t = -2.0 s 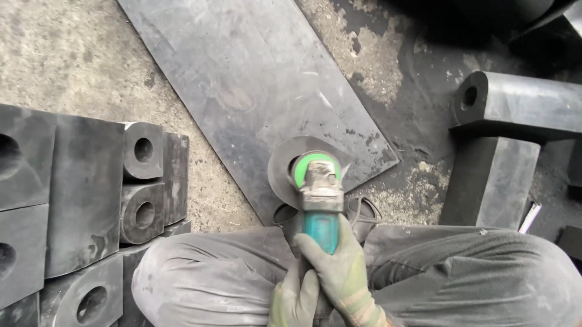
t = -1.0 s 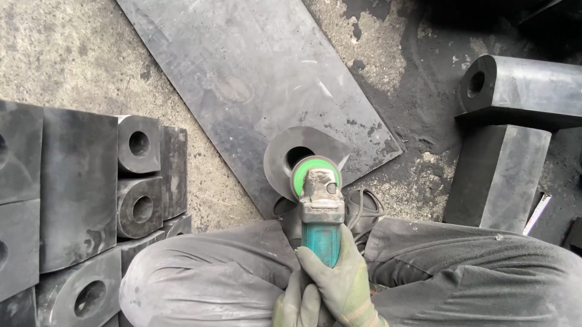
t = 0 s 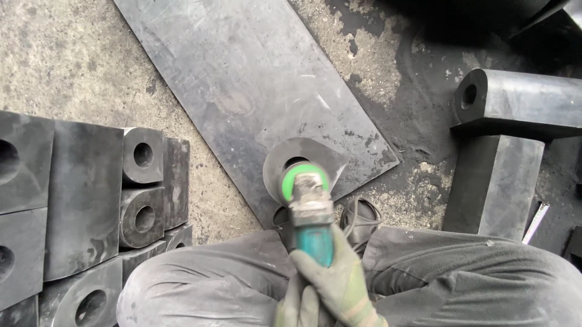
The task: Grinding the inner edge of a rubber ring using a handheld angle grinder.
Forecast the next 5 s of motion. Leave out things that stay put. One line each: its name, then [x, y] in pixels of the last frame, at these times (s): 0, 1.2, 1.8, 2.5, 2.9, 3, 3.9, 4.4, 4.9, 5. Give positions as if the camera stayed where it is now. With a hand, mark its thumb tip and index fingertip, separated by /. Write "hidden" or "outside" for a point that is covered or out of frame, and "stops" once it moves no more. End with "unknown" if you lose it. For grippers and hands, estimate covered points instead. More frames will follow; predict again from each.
teal angle grinder with green disc: [312, 224] [446, 232] [523, 218] [505, 211] [501, 206] [500, 202] [398, 165] [340, 189] [329, 193] [328, 193]
black D-shaped rubber block with hole: [300, 171] [300, 171] [299, 180] [259, 178] [259, 183] [273, 172] [335, 97] [327, 107] stops
left hand: [313, 283]/[309, 261] [345, 263]/[332, 249] [325, 205]/[301, 189] [212, 161]/[212, 166] [209, 166]/[211, 167] [221, 164]/[224, 163] [305, 130]/[304, 127] [283, 133]/[283, 130] stops
right hand: [297, 253]/[314, 225] [425, 265]/[431, 233] [507, 250]/[487, 225] [493, 243]/[482, 210] [482, 242]/[470, 208] [478, 240]/[469, 206] [386, 186]/[397, 161] [333, 205]/[340, 178] [323, 210]/[329, 181] [322, 209]/[328, 181]

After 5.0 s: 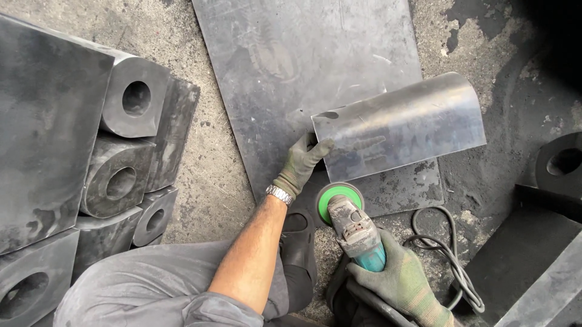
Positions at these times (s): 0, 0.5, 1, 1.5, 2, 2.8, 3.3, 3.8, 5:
teal angle grinder with green disc: [362, 243] [397, 236] [381, 236] [472, 210] [436, 222] [530, 240] [541, 244] [504, 240] [397, 258]
black D-shaped rubber block with hole: [399, 128] [398, 126] [400, 125] [399, 125] [399, 129] [391, 121] [374, 122] [356, 137] [432, 127]
left hand: [330, 143]/[326, 128] [329, 144]/[325, 127] [329, 142]/[327, 130] [332, 139]/[326, 132] [333, 140]/[329, 129] [326, 127]/[335, 131] [384, 184]/[374, 198] [317, 86]/[304, 97] [369, 164]/[363, 154]
right hand: [349, 265]/[366, 225] [375, 256]/[393, 230] [364, 255]/[382, 223] [444, 226]/[458, 212] [414, 241]/[432, 220] [510, 246]/[506, 238] [516, 251]/[514, 241] [481, 252]/[491, 242] [385, 275]/[402, 239]

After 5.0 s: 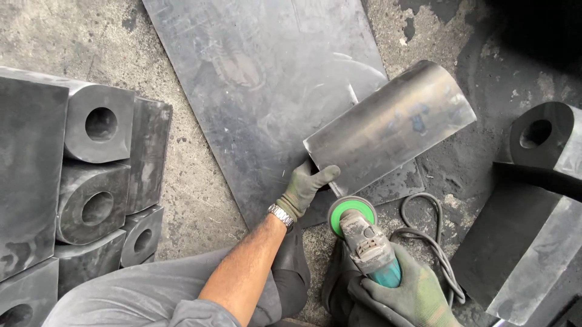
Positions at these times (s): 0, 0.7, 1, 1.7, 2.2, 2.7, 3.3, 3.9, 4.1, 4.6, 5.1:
teal angle grinder with green disc: [375, 260] [430, 231] [402, 242] [545, 180] [507, 243] [550, 286] outside outside outside [437, 315] [394, 305]
black D-shaped rubber block with hole: [391, 127] [391, 132] [391, 132] [391, 135] [384, 141] [368, 166] [385, 174] [370, 195] [372, 192] [347, 188] [349, 187]
left hand: [336, 170]/[333, 159] [336, 172]/[333, 157] [337, 173]/[334, 157] [339, 172]/[337, 160] [339, 160]/[327, 175] [416, 222]/[388, 171] [393, 221]/[389, 184] [370, 175]/[357, 148] [362, 170]/[361, 139] [329, 164]/[321, 135] [334, 167]/[322, 136]
right hand: [364, 279]/[379, 240] [408, 248]/[425, 228] [386, 263]/[402, 230] [521, 194]/[515, 188] [493, 255]/[488, 238] [533, 297]/[521, 273] outside outside/[474, 317] outside/[446, 297] outside/[449, 277] outside/[401, 281]

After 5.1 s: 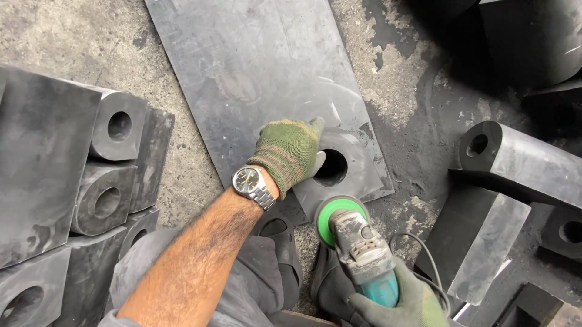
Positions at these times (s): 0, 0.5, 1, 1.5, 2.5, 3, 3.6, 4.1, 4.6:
teal angle grinder with green disc: [371, 268] [368, 276] [377, 268] [401, 253] [379, 263] [369, 272] [422, 236] [414, 241] [400, 248]
right hand: [352, 295]/[375, 250] [357, 308]/[372, 261] [364, 299]/[380, 259] [369, 281]/[390, 243] [368, 295]/[384, 253] [359, 300]/[378, 254] [389, 257]/[415, 231] [385, 268]/[409, 238] [376, 272]/[396, 238]

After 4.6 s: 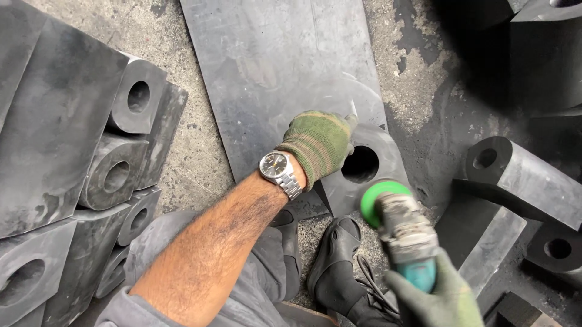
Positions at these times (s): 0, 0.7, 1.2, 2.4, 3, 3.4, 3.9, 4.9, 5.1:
teal angle grinder with green disc: [414, 254] [442, 245] [447, 247] [402, 256] [426, 242] [422, 252] [406, 259] [381, 274] [416, 262]
left hand: [347, 149]/[345, 127] [348, 148]/[346, 122] [348, 146]/[347, 124] [348, 148]/[351, 124] [343, 140]/[346, 126] [348, 143]/[348, 126] [343, 140]/[348, 125] [343, 136]/[350, 123] [348, 141]/[353, 122]
right hand: [388, 275]/[409, 244] [411, 266]/[432, 237] [416, 268]/[438, 240] [380, 281]/[400, 248] [394, 263]/[416, 238] [392, 273]/[412, 240] [380, 285]/[399, 244] [370, 305]/[385, 259] [393, 287]/[408, 256]

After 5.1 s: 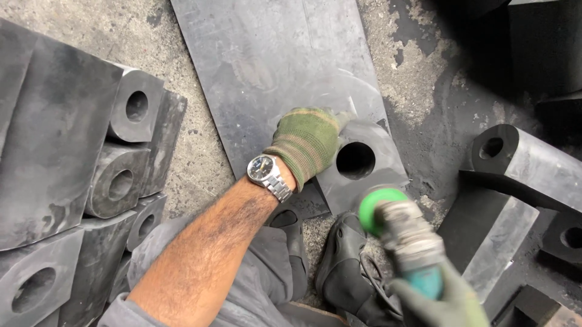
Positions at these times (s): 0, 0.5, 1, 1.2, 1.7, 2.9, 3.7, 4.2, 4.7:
teal angle grinder with green disc: [417, 259] [503, 251] [382, 294] [391, 286] [390, 286] [398, 265] [384, 259] [393, 262] [388, 278]
black D-shaped rubber block with hole: [358, 166] [341, 169] [337, 185] [338, 185] [336, 185] [339, 184] stops
left hand: [341, 140]/[345, 122] [328, 146]/[332, 129] [337, 163]/[362, 147] [334, 165]/[356, 144] [332, 168]/[343, 138] [332, 162]/[342, 142] [315, 153]/[342, 140] [316, 149]/[338, 139] [323, 151]/[336, 143]
right hand: [395, 286]/[410, 254] [470, 264]/[481, 241] [372, 321]/[381, 268] [379, 314]/[388, 264] [377, 318]/[387, 269] [380, 299]/[392, 254] [361, 280]/[383, 240] [375, 290]/[388, 249] [380, 308]/[393, 256]

